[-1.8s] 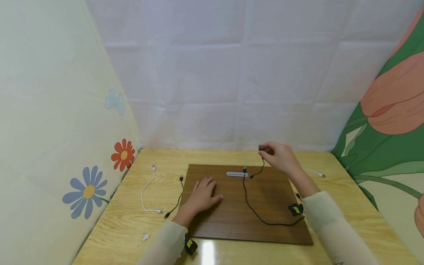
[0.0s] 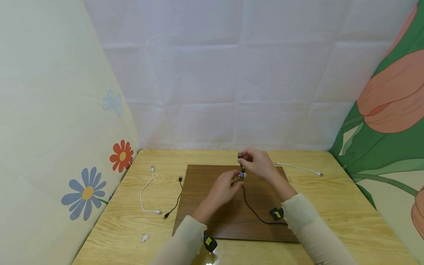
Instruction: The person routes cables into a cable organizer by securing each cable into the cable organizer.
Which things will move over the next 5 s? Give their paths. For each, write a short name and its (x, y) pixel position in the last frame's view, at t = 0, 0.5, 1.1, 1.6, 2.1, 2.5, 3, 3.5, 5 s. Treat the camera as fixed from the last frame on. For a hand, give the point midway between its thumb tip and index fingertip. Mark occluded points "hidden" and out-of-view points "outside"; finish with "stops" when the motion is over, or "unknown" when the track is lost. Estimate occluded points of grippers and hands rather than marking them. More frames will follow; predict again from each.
short black USB cable: (242, 173) (240, 175) (240, 178) (240, 181) (239, 182) (239, 184) stops
left hand: (244, 179) (244, 181) (242, 188) (242, 191) (242, 194) (242, 195) (241, 197) stops
right hand: (241, 160) (238, 161) (240, 163) (241, 164) (240, 166) (240, 167) (241, 170) stops

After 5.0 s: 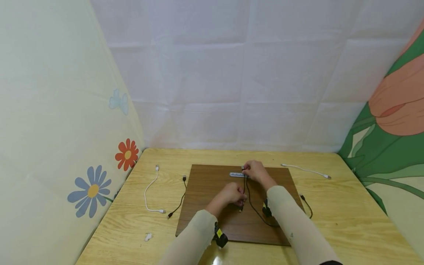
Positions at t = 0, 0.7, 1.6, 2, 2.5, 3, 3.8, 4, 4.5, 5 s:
left hand: (247, 200) (247, 200) (248, 201) (247, 203) (247, 205) (246, 207) (237, 202) (233, 200) (227, 199) (224, 199)
right hand: (246, 173) (246, 173) (246, 173) (246, 173) (247, 172) (249, 170) (267, 165) (271, 164) (283, 161) (295, 164)

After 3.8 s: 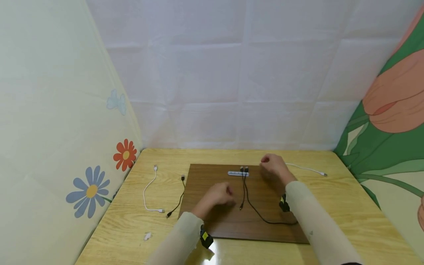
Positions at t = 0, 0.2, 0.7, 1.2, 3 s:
left hand: (235, 200) (232, 198) (225, 197) (222, 197) unknown
right hand: (264, 164) (269, 162) (280, 160) (292, 162) (288, 164)

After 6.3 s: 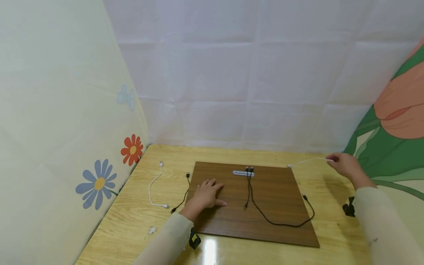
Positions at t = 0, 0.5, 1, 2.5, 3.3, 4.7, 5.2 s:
short white USB cable: (310, 160) (311, 149) (304, 142) (280, 154) (266, 161) (250, 168) (244, 171)
right hand: (332, 161) (327, 140) (318, 131) (287, 135) (271, 143) (254, 155) (248, 157)

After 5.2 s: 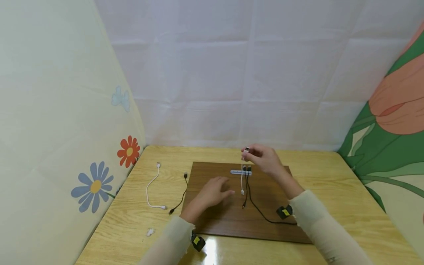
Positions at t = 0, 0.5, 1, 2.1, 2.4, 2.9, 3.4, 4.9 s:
short white USB cable: (242, 171) (237, 174) (235, 174) (240, 178) (241, 178) (240, 181) stops
left hand: (233, 187) (240, 186) (241, 191) (241, 193) (241, 194) (242, 197) stops
right hand: (245, 156) (239, 158) (238, 158) (244, 158) (245, 158) (244, 161) (244, 165) (244, 169)

